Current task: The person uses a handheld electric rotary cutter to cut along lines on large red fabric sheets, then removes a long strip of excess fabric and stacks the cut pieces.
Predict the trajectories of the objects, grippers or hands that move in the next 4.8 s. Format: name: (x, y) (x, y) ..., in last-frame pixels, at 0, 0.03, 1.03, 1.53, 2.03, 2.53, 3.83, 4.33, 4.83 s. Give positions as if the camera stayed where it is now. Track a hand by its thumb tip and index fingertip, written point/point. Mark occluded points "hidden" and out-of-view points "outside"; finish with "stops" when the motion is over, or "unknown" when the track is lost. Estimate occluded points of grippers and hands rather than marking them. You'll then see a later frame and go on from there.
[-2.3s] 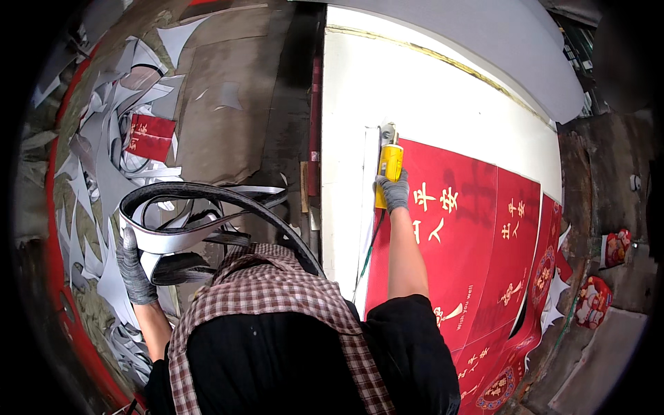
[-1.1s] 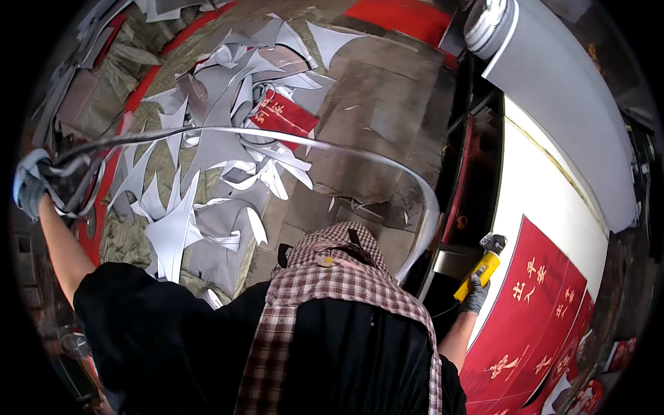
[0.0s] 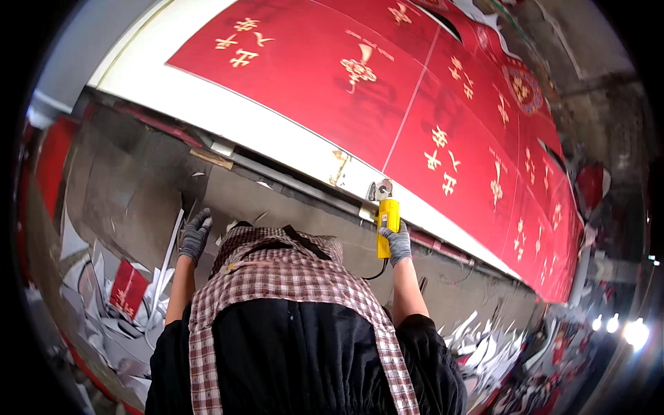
yellow electric rotary cutter: (388, 218) (389, 220) (387, 199) (397, 170) (407, 142) (416, 113) (428, 88) (429, 82) (430, 72)
left hand: (209, 220)/(208, 211) (209, 215)/(208, 206) (215, 126)/(217, 118) (226, 124)/(226, 113) (227, 134)/(227, 117) (228, 134)/(231, 114) (222, 138)/(224, 125) (243, 115)/(242, 100) (304, 81)/(306, 67)
right hand: (379, 228)/(388, 218) (379, 229)/(389, 219) (372, 208)/(390, 204) (383, 176)/(396, 175) (394, 146)/(409, 147) (405, 117)/(418, 118) (418, 89)/(429, 92) (418, 83)/(429, 86) (420, 72)/(430, 75)

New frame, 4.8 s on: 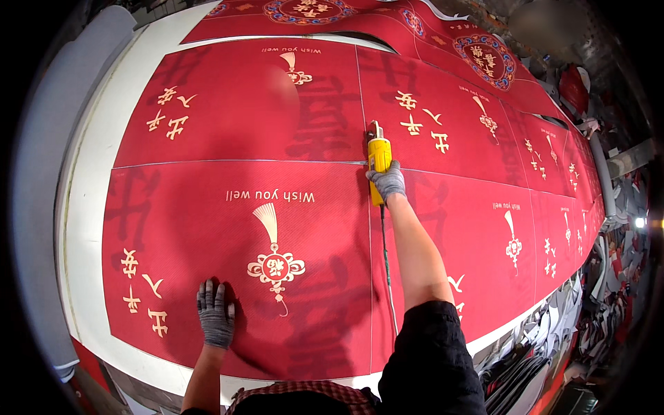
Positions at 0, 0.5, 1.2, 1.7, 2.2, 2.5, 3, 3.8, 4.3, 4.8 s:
yellow electric rotary cutter: (379, 160) (381, 141) (376, 111) (374, 99) (373, 92) (373, 90) (373, 80) (380, 106) (402, 231) (385, 371)
left hand: (230, 306)/(220, 286) (238, 297)/(227, 278) (239, 302)/(228, 283) (241, 305)/(230, 286) (238, 305)/(226, 287) (237, 305)/(225, 285) (236, 307)/(224, 286) (238, 303)/(227, 283) (239, 302)/(229, 280) (253, 352)/(244, 329)
right hand: (364, 172)/(381, 162) (368, 153)/(385, 146) (365, 123)/(381, 117) (365, 109)/(377, 104) (361, 101)/(377, 98) (362, 98)/(379, 95) (363, 89)/(377, 87) (376, 109)/(379, 109) (401, 243)/(394, 233) (380, 382)/(378, 366)

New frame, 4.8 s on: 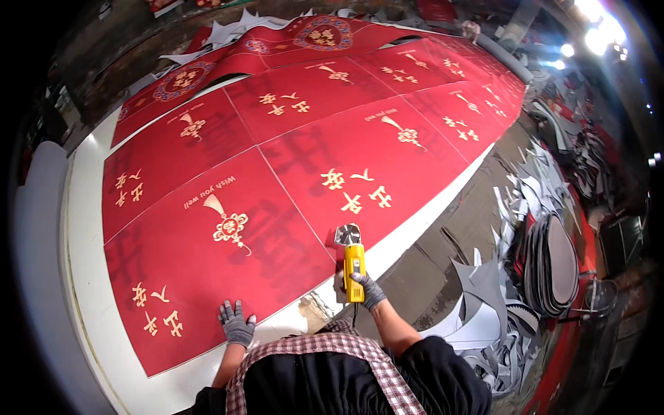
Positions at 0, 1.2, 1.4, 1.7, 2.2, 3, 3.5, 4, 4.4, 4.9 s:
yellow electric rotary cutter: (354, 265) (497, 297) (475, 295) (438, 308) (417, 312) (424, 300) (392, 283) (361, 271) (349, 273) (450, 307)
red mat with gold lettering: (207, 249) (207, 249) (207, 249) (213, 239) (225, 311) (209, 342) (175, 327) (188, 314) (178, 315) (178, 315)
red mat with gold lettering: (363, 166) (363, 166) (363, 166) (363, 166) (363, 166) (363, 166) (363, 166) (363, 166) (363, 166) (380, 169)
long red sheet of printed mats: (467, 114) (467, 114) (467, 114) (467, 114) (467, 114) (467, 114) (467, 114) (467, 114) (467, 114) (481, 118)
left hand: (255, 317)/(239, 302) (296, 328)/(290, 320) (231, 345)/(232, 337) (202, 322)/(215, 323) (211, 376)/(218, 373) (140, 405)/(137, 399) (156, 339)/(152, 341) (179, 237)/(176, 233) (231, 256)/(229, 247) (327, 250)/(329, 252)
right hand: (354, 274)/(349, 267) (497, 311)/(487, 303) (478, 309)/(467, 300) (441, 324)/(430, 314) (421, 329)/(410, 315) (431, 320)/(415, 304) (398, 303)/(388, 290) (358, 288)/(354, 286) (347, 287)/(344, 282) (444, 322)/(437, 310)

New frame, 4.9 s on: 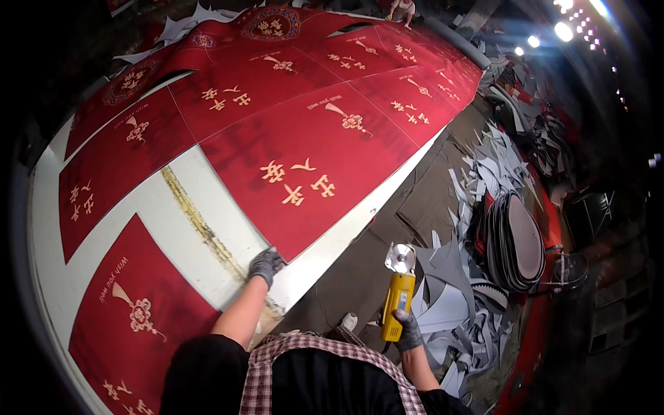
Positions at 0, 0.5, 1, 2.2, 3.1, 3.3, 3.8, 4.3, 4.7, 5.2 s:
yellow electric rotary cutter: (399, 294) (460, 256) (457, 206) (431, 165) (424, 156) (418, 151) (404, 134) (381, 122) (367, 110) (350, 96)
red mat with gold lettering: (316, 156) (325, 159) (327, 166) (349, 157) (342, 157) (342, 157) (340, 154) (340, 156) (336, 158) (330, 163)
long red sheet of printed mats: (420, 95) (444, 108) (429, 101) (416, 96) stops
left hand: (266, 245)/(270, 247) (270, 243)/(268, 250) (258, 277)/(258, 283) (353, 219)/(334, 219) (353, 220)/(334, 219) (356, 219)/(337, 218) (364, 218)/(345, 217) (371, 199)/(353, 201) (374, 201)/(356, 203) (377, 202)/(359, 203)
right hand: (394, 310)/(386, 297) (461, 269)/(452, 259) (457, 214)/(455, 206) (439, 176)/(435, 167) (430, 166)/(427, 158) (423, 160)/(420, 152) (406, 143)/(406, 135) (384, 131)/(382, 122) (370, 120)/(369, 112) (351, 104)/(352, 97)

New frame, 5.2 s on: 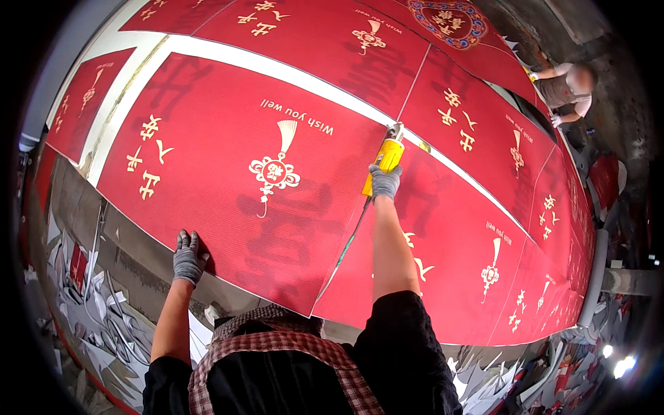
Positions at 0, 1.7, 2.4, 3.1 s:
yellow electric rotary cutter: (387, 158) (301, 258) (203, 188) (192, 148)
red mat with gold lettering: (241, 176) (90, 100) (90, 103) (98, 85)
left hand: (206, 256)/(193, 231) (49, 161)/(43, 168) (138, 62)/(145, 66) (170, 26)/(169, 34)
right hand: (371, 167)/(390, 164) (284, 274)/(303, 254) (186, 200)/(208, 196) (168, 153)/(195, 159)

